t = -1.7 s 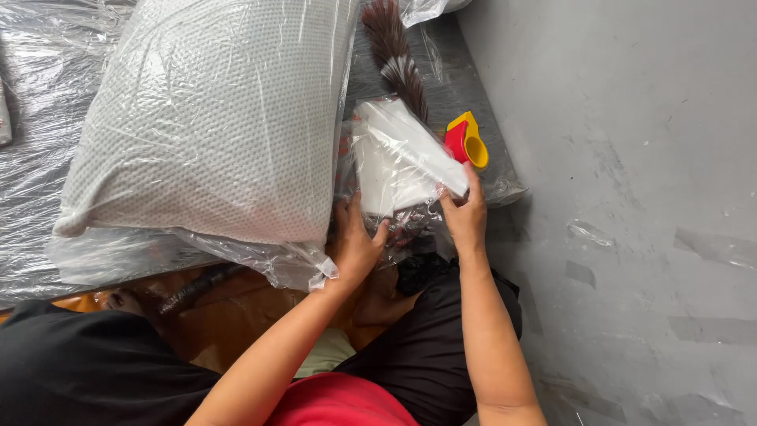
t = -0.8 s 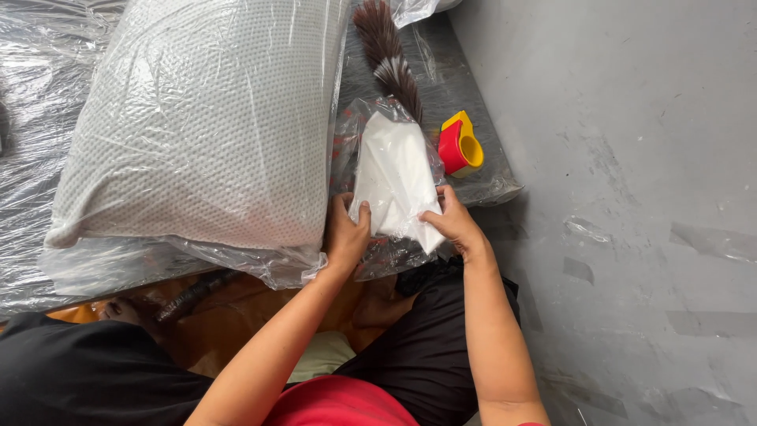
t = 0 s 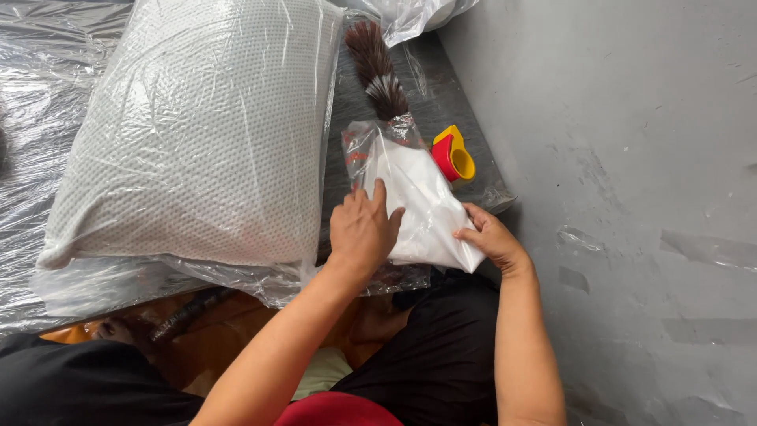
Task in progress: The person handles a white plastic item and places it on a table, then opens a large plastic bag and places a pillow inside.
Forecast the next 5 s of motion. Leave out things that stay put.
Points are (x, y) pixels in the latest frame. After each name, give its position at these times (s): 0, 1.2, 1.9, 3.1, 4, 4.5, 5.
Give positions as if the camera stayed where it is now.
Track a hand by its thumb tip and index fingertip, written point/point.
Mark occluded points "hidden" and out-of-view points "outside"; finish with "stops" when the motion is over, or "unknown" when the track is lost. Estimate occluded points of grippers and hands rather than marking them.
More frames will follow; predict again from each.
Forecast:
clear pack of folded white plastic bags: (408, 199) (393, 190) (389, 163) (390, 165) (387, 167) (380, 159) (383, 159)
large translucent plastic bag: hidden hidden hidden (442, 206) (453, 200) (450, 204) (458, 202)
left hand: (400, 213)/(376, 184) (440, 260)/(417, 206) (418, 193)/(405, 170) (407, 199)/(402, 176) (401, 214)/(400, 174) (382, 195)/(389, 163) (381, 195)/(391, 168)
right hand: (454, 235)/(450, 206) (451, 202)/(448, 195) (424, 199)/(427, 195) (448, 197)/(450, 191) (459, 192)/(467, 177) (477, 186)/(459, 196) (469, 194)/(472, 190)

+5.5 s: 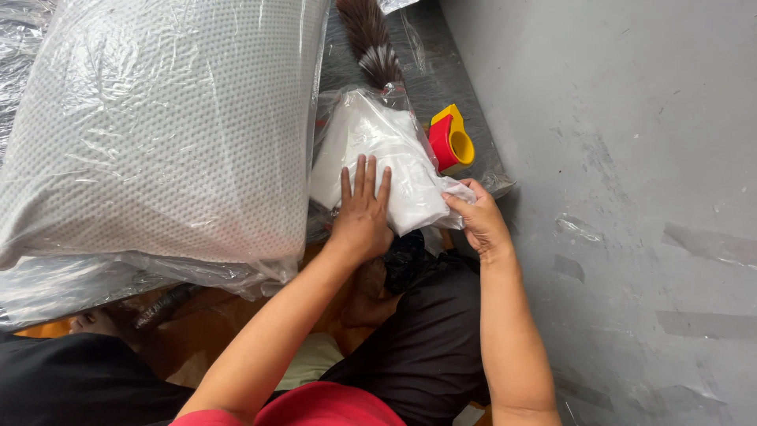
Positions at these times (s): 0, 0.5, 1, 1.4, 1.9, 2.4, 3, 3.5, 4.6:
clear pack of folded white plastic bags: (373, 151) (367, 146) (364, 145) (367, 142) (359, 143) (362, 148) stops
large translucent plastic bag: (447, 199) (427, 198) (423, 220) (418, 213) (436, 222) (423, 226) (451, 245) (450, 247) (467, 251)
left hand: (378, 226)/(389, 169) (401, 201)/(402, 167) (389, 198)/(392, 153) (391, 200)/(397, 153) (399, 216)/(392, 159) (390, 214)/(386, 163) (380, 242)/(373, 183) (335, 193)/(331, 166) (360, 186)/(357, 158)
right hand: (443, 196)/(452, 186) (437, 217)/(452, 223) (429, 260)/(433, 257) (420, 234)/(421, 227) (511, 213)/(468, 209) (425, 260)/(421, 268) (424, 205)/(424, 206) (413, 205)/(410, 196) (406, 200)/(396, 202)

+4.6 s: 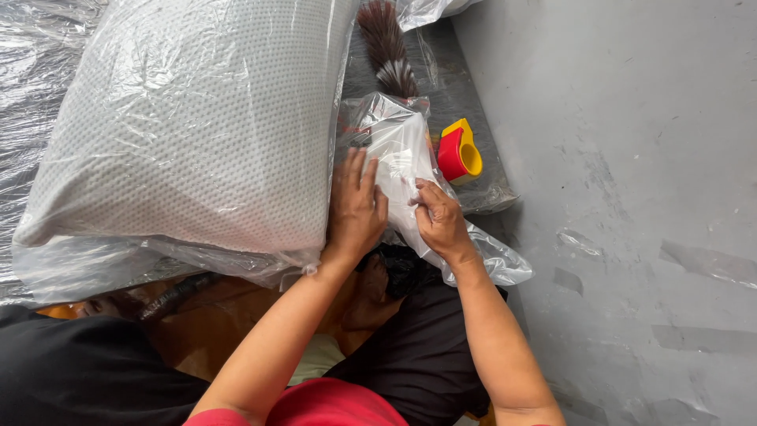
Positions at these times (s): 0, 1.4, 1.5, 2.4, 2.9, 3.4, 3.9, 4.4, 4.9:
clear pack of folded white plastic bags: (384, 154) (393, 163) (391, 159) (375, 196) (382, 200) (392, 200) (379, 173) stops
large translucent plastic bag: (475, 254) (502, 246) (499, 249) (481, 170) (472, 169) (469, 186) (488, 193) (517, 197) (540, 210)
left hand: (377, 187)/(377, 161) (425, 192)/(439, 187) (454, 207)/(465, 195) (414, 153)/(412, 151) (420, 159)/(418, 156) (428, 165)/(414, 158) (442, 232)/(460, 155) (396, 226)/(430, 155) (393, 208)/(424, 154)
right hand: (419, 204)/(410, 205) (416, 227)/(404, 223) (412, 234)/(401, 225) (451, 209)/(445, 188) (454, 211)/(473, 153) (472, 197)/(477, 195) (480, 190)/(485, 188) (518, 192)/(525, 183) (546, 195)/(550, 201)

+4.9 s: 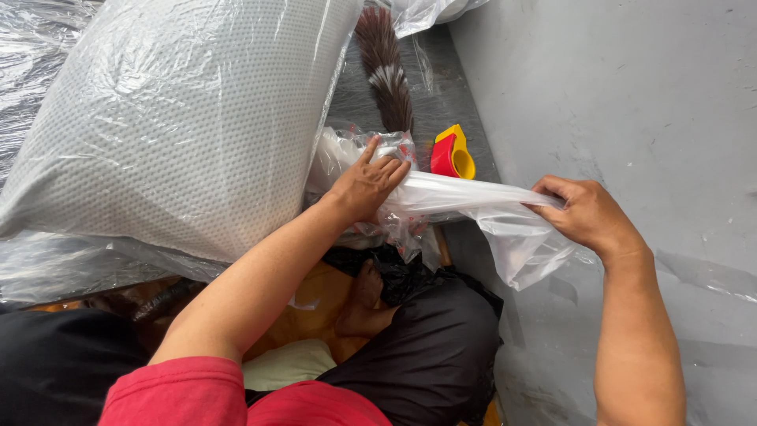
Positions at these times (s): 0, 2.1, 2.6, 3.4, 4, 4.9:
large translucent plastic bag: (509, 222) (581, 276) (522, 321) (481, 400) hidden hidden
left hand: (380, 215)/(411, 162) (376, 195)/(410, 163) (384, 198)/(419, 168) (400, 215)/(389, 221) (379, 265)/(380, 244) (358, 222)/(311, 216)
right hand: (529, 205)/(534, 211) outside/(755, 306) (583, 364)/(586, 361) (407, 211)/(416, 196) (350, 216)/(358, 192) (391, 166)/(399, 184)

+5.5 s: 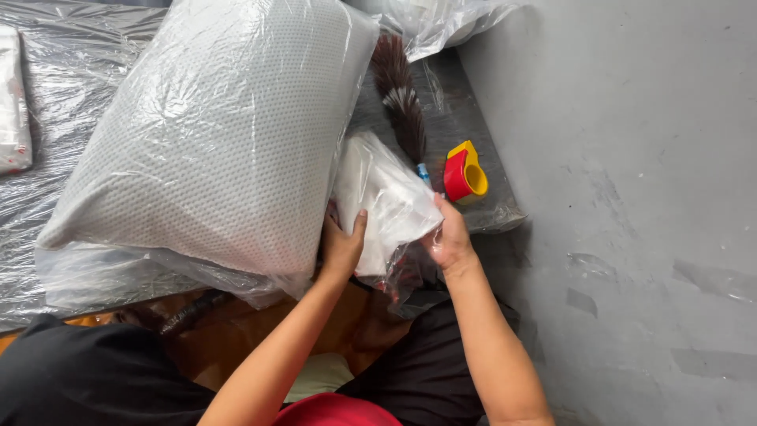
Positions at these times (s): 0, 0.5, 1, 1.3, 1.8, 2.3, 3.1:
clear pack of folded white plastic bags: (386, 204) (385, 201) (386, 198) (379, 200) (389, 197) (384, 185) (376, 199)
left hand: (358, 205)/(334, 202) (354, 197)/(324, 200) (341, 190)/(330, 196) (365, 207)/(333, 204) (334, 186)/(333, 187) (420, 272)/(392, 241) (399, 267)/(410, 256)
right hand: (436, 188)/(421, 185) (444, 186)/(420, 181) (442, 192)/(421, 191) (423, 195)/(408, 199) (430, 202)/(424, 197) (399, 207)/(403, 196) (403, 212)/(438, 193)

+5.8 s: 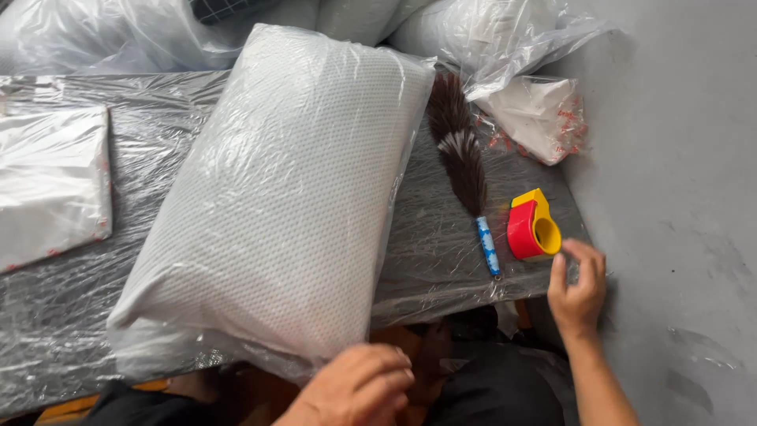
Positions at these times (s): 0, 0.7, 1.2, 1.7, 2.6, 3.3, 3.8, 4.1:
large translucent plastic bag: hidden outside outside outside (217, 259) (222, 278) (176, 231) (41, 186)
right hand: (566, 256)/(570, 245) outside outside/(538, 417) outside (255, 282)/(247, 293) (441, 235)/(452, 248) (393, 72)/(390, 80) outside

